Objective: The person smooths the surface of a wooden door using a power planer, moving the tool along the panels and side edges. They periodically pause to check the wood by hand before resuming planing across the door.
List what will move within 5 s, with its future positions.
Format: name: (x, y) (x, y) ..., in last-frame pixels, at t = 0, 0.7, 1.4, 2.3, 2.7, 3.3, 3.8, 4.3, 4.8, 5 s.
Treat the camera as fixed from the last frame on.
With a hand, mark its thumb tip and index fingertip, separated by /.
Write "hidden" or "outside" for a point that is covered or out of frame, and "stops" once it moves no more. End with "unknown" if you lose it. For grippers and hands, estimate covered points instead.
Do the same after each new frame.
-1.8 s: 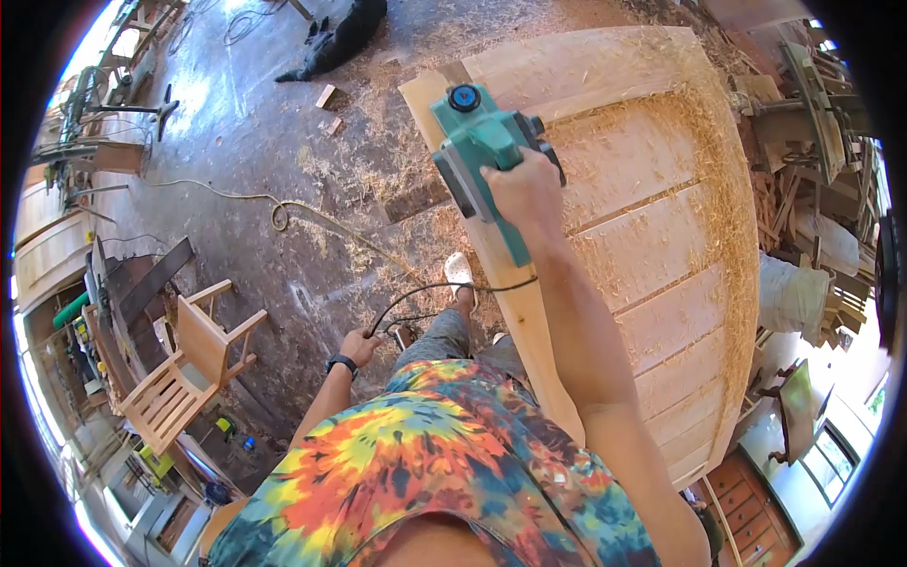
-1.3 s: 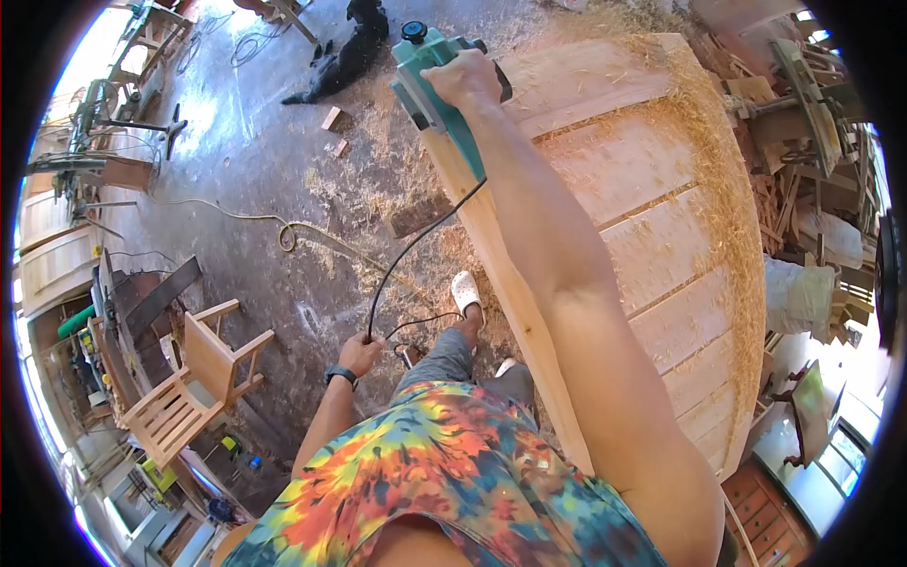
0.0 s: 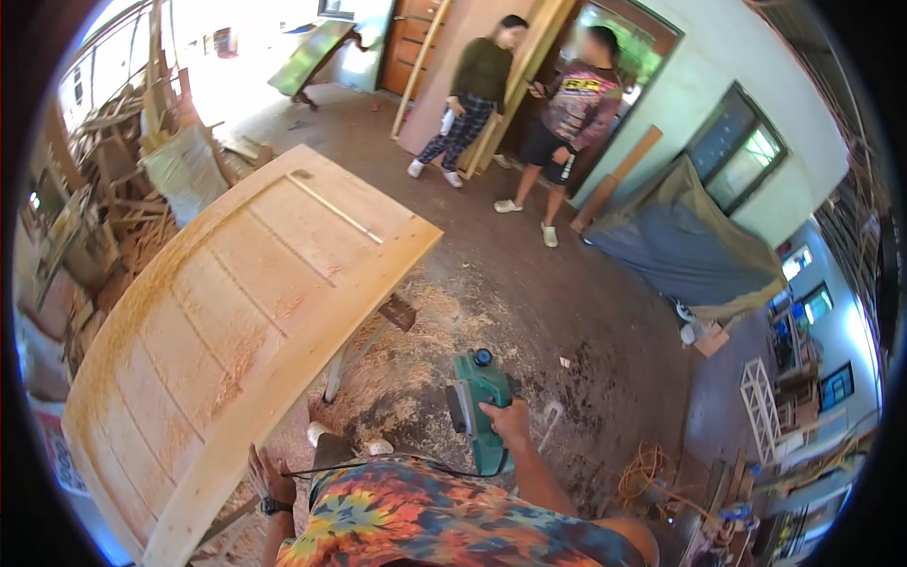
teal electric planer: (482, 408) (528, 390) (471, 243) (432, 199) stops
black power cord: (354, 464) hidden hidden (412, 298) (408, 297) (394, 307) (386, 311) stops
left hand: (280, 465)/(262, 451) (347, 361)/(325, 334) (361, 324)/(344, 305) (369, 314)/(350, 305) (371, 312)/(351, 303) (367, 314)/(347, 308) (363, 317)/(344, 310) (355, 332)/(335, 314) stops
right hand: (482, 404)/(491, 405) (538, 386)/(544, 387) (472, 243)/(479, 240) (433, 204)/(432, 199) stops

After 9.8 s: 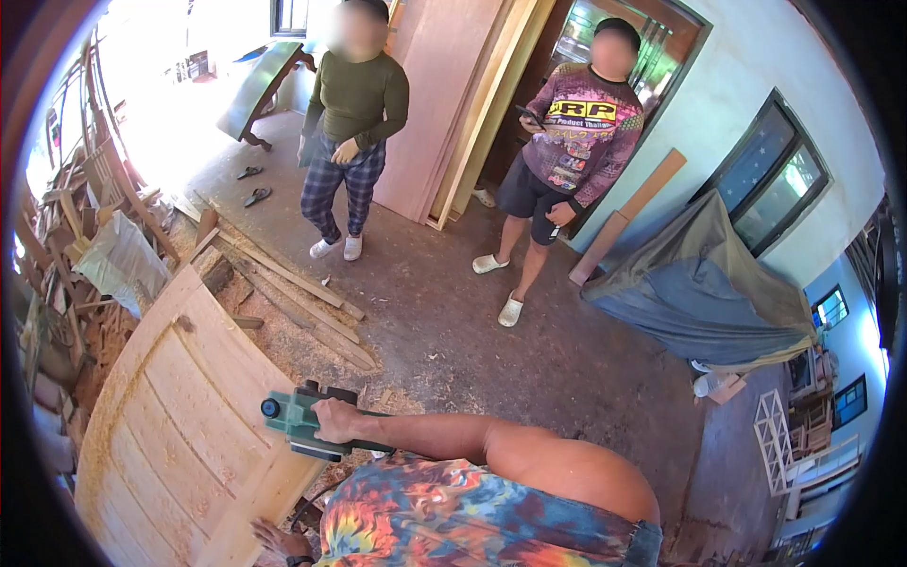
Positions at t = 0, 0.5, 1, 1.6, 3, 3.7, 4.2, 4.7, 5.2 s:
teal electric planer: (315, 421) (315, 421) (312, 422) (316, 427) (299, 422) (332, 425) (322, 437) (288, 462) (238, 528)
black power cord: (309, 502) (308, 503) (329, 491) (361, 470) (342, 500) (436, 497) (433, 498) (425, 497) (388, 537)
left hand: (292, 524)/(255, 515) (293, 524)/(256, 515) (264, 449)/(257, 435) (282, 394)/(271, 404) (344, 521)/(345, 522) (454, 521)/(460, 526) (450, 525)/(464, 529) (458, 525)/(464, 525) (423, 563)/(434, 562)
right hand: (319, 436)/(315, 410) (319, 435)/(318, 415) (318, 429)/(318, 409) (315, 432)/(315, 419) (312, 429)/(305, 418) (352, 418)/(344, 409) (344, 425)/(336, 420) (309, 447)/(301, 441) (248, 521)/(242, 515)

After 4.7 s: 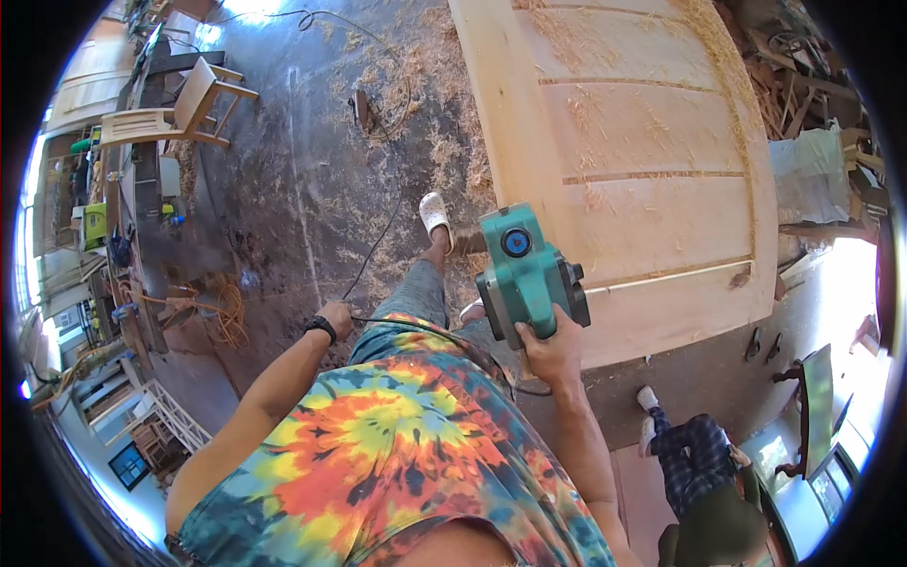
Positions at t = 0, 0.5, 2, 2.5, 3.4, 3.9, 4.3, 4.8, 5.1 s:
teal electric planer: (529, 281) (505, 135) outside outside outside (351, 292) (375, 414) (474, 470) (528, 451)
black power cord: (397, 322) (391, 252) (384, 48) outside (370, 35) (365, 147) (377, 270) (436, 336) (469, 367)
left hand: (350, 318)/(346, 318) (344, 252)/(339, 259) (349, 72)/(341, 86) (350, 15)/(345, 27) (334, 52)/(321, 61) (373, 113)/(372, 106) (413, 225)/(410, 212) (459, 262)/(466, 230) (469, 286)/(483, 250)
right hand: (521, 324)/(535, 319) (503, 162)/(516, 159) outside outside outside (337, 287)/(351, 303) (372, 430)/(379, 435) (486, 479)/(491, 478) (543, 451)/(549, 449)

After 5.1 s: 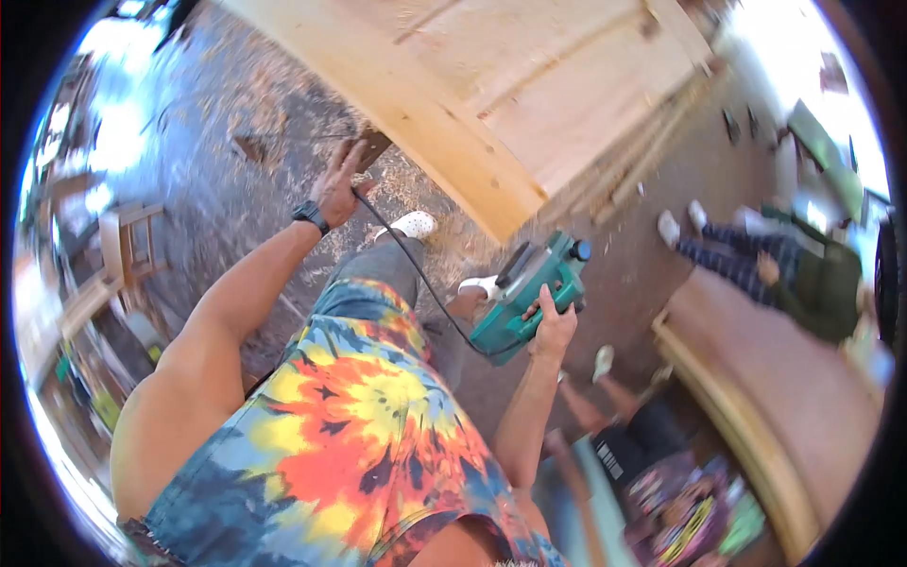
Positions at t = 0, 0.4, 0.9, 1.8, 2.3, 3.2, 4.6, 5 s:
teal electric planer: (531, 298) (531, 251) (512, 241) (512, 240) (510, 238) (512, 225) (521, 222) (522, 226)
black power cord: (397, 241) (410, 213) (419, 198) (414, 184) (413, 182) (408, 180) hidden (411, 187)
left hand: (367, 182)/(355, 143) (374, 168)/(359, 141) (376, 163)/(359, 153) (374, 156)/(350, 146) (371, 154)/(348, 145) (353, 149)/(340, 140) unknown
right hand: (545, 288)/(552, 284) (532, 233)/(535, 235) (514, 217)/(516, 221) (515, 215)/(515, 217) (512, 213)/(514, 215) (513, 199)/(511, 200) (525, 197)/(526, 202) (526, 201)/(526, 204)

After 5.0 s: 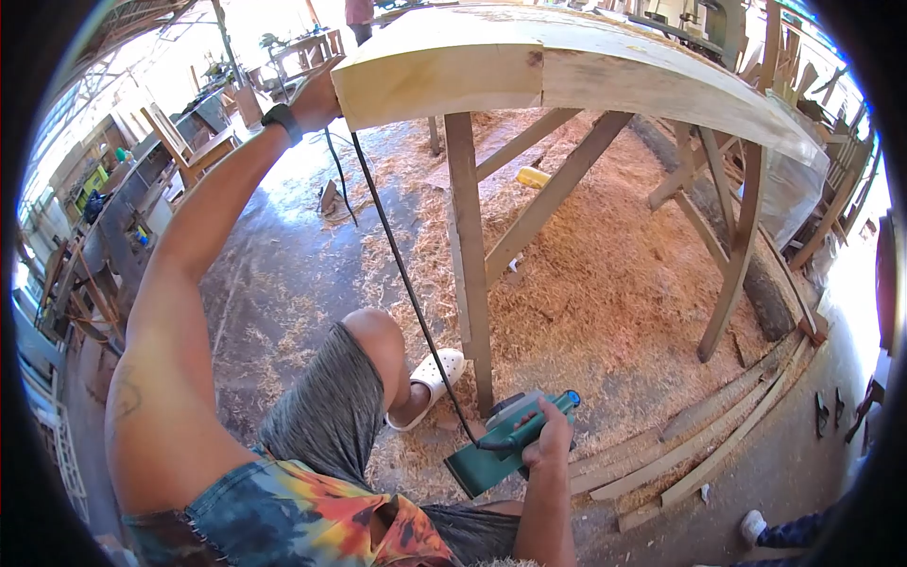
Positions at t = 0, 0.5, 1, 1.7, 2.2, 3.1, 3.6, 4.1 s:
teal electric planer: (512, 441) (502, 447) (484, 446) (479, 440) (493, 482) outside outside outside
black power cord: (387, 231) (390, 220) (394, 212) (391, 209) (294, 122) (206, 121) (275, 92) (310, 84)
left hand: (354, 94)/(365, 65) (364, 95)/(364, 63) (366, 92)/(357, 60) (367, 91)/(358, 60) (289, 79)/(302, 74) (200, 99)/(188, 115) (240, 84)/(231, 94) (283, 77)/(278, 85)
right hand: (544, 398)/(540, 406) (536, 405)/(533, 410) (520, 399)/(516, 406) (513, 395)/(510, 404) (614, 456)/(575, 482) outside outside outside

